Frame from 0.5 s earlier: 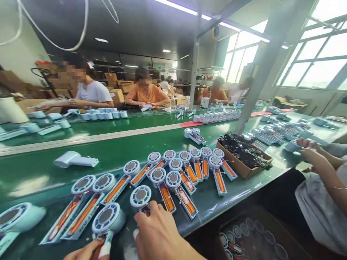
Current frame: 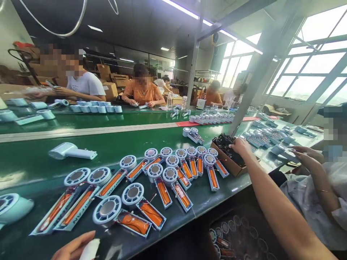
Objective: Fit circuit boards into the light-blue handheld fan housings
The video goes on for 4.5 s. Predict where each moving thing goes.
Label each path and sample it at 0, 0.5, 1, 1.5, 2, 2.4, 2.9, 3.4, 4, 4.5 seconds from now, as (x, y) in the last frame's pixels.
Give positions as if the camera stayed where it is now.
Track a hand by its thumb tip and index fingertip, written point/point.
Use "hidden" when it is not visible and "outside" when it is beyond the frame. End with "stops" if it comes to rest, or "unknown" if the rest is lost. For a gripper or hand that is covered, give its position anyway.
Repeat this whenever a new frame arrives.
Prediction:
light-blue fan housing with orange battery: (121, 218) (121, 218) (115, 231) (98, 256) (100, 252) (103, 248) (100, 247) stops

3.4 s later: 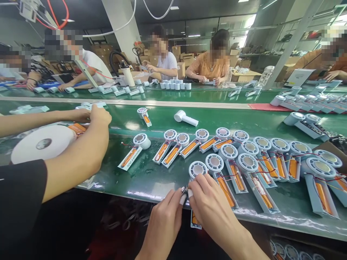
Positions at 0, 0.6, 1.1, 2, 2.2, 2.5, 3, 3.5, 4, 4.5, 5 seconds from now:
small black circuit board: (183, 196) (183, 195) (177, 198) (183, 192) (183, 193) (181, 198) (182, 197) (181, 198) (174, 195) (180, 196) (178, 195)
left hand: (179, 199)/(187, 195) (185, 195)/(185, 209) (182, 196)/(182, 187) (188, 194)/(192, 192) (186, 192)/(189, 193) (185, 197)/(186, 189) (186, 197)/(187, 190) (185, 197)/(190, 190) (180, 192)/(184, 187) (174, 205)/(193, 185) (179, 195)/(178, 181)
right hand: (196, 190)/(191, 198) (199, 190)/(188, 192) (215, 188)/(210, 180) (196, 195)/(186, 190) (197, 193)/(187, 193) (198, 187)/(192, 191) (199, 188)/(192, 191) (197, 188)/(191, 190) (205, 186)/(198, 183) (201, 180)/(194, 180) (191, 183)/(188, 182)

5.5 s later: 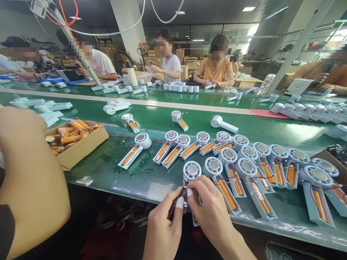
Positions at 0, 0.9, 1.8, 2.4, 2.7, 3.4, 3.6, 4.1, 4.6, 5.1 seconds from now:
light-blue fan housing with orange battery: (194, 190) (194, 190) (191, 196) (189, 192) (185, 189) (187, 189) (188, 194) (196, 193) (189, 191) (189, 187)
small black circuit board: (177, 201) (180, 194) (210, 205) (212, 210) (213, 201) (202, 212) (200, 208) (209, 211) (202, 207) (194, 207)
left hand: (180, 201)/(184, 191) (179, 198)/(187, 190) (194, 195)/(193, 185) (194, 197)/(190, 181) (187, 190)/(184, 176) (186, 190)/(187, 180) (185, 190)/(192, 184) (200, 196)/(196, 179) (189, 189)/(193, 190) (188, 188)/(184, 176)
right hand: (194, 190)/(188, 193) (189, 191)/(180, 191) (200, 207)/(196, 198) (203, 206)/(198, 196) (206, 199)/(203, 185) (196, 218)/(202, 224) (190, 214)/(201, 235) (205, 193)/(206, 219) (203, 213)/(202, 193) (197, 218)/(196, 185)

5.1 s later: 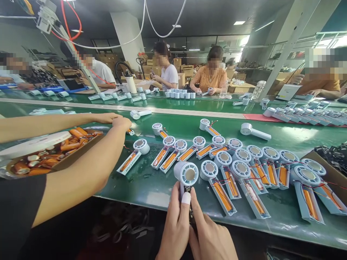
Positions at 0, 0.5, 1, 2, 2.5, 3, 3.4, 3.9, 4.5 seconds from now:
light-blue fan housing with orange battery: (186, 191) (186, 191) (185, 188) (185, 183) (186, 180) (183, 182) stops
light-blue fan housing with orange battery: (216, 186) (216, 186) (216, 186) (216, 186) (216, 186) (216, 186) (214, 184) (213, 196) (212, 197)
small black circuit board: (191, 210) (190, 209) (188, 204) (184, 192) (182, 187) (176, 194) stops
small black circuit board: hidden hidden hidden hidden outside (198, 195) (192, 199) (197, 203) (202, 201)
left hand: (184, 191)/(180, 181) (183, 188)/(181, 180) (184, 184)/(187, 184) unknown
right hand: (193, 222)/(191, 188) (199, 227)/(191, 187) (186, 217)/(188, 189) (299, 171)/(287, 177) outside (225, 202)/(214, 198) (221, 192)/(213, 195) (215, 198)/(209, 199) (213, 198)/(208, 202)

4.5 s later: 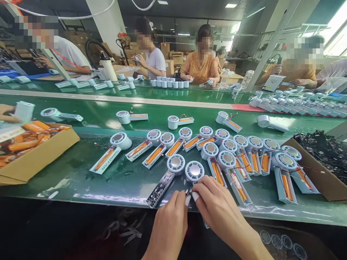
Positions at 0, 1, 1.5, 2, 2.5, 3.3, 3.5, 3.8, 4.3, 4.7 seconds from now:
small black circuit board: (188, 196) (182, 193) (181, 197) (184, 190) (186, 194) (182, 194) (183, 196) (183, 198) (179, 197) (176, 196)
left hand: (180, 202)/(190, 203) (182, 195)/(187, 187) (169, 212)/(194, 193) (179, 200)/(186, 197) (185, 193)/(187, 191) (184, 200)/(186, 191) (183, 201)/(184, 192) (187, 201)/(189, 189) (178, 215)/(195, 189) (177, 198)/(184, 181)
right hand: (199, 193)/(193, 197) (218, 186)/(213, 178) (206, 179)/(200, 169) (199, 185)/(193, 182) (198, 192)/(187, 184) (193, 191)/(186, 192) (191, 193)/(184, 186) unknown

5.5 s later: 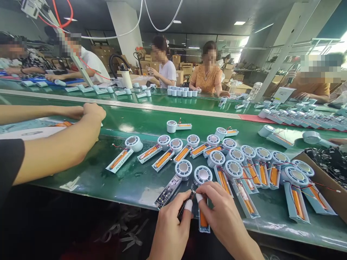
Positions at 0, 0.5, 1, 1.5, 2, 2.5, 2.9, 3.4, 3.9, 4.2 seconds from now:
light-blue fan housing with orange battery: (203, 196) (203, 196) (203, 196) (203, 196) (202, 212) (193, 195) (195, 197) (192, 195) (196, 201) (201, 199)
small black circuit board: (187, 202) (189, 197) (190, 199) (200, 223) (222, 223) (222, 201) (218, 201) (218, 200) (208, 217) (214, 219)
left hand: (186, 204)/(193, 193) (186, 203)/(194, 192) (187, 203)/(194, 194) (182, 200)/(188, 191) (217, 214)/(216, 219) (196, 194)/(195, 182) (203, 200)/(201, 187) (199, 197)/(198, 187) (194, 194)/(205, 192) (209, 206)/(206, 185)
right hand: (201, 195)/(195, 198) (198, 192)/(195, 199) (195, 194)/(191, 198) (197, 200)/(196, 192) (216, 199)/(210, 203) (212, 198)/(211, 187) (212, 201)/(214, 196) (218, 204)/(212, 203) (197, 216)/(207, 242) (209, 200)/(212, 228)

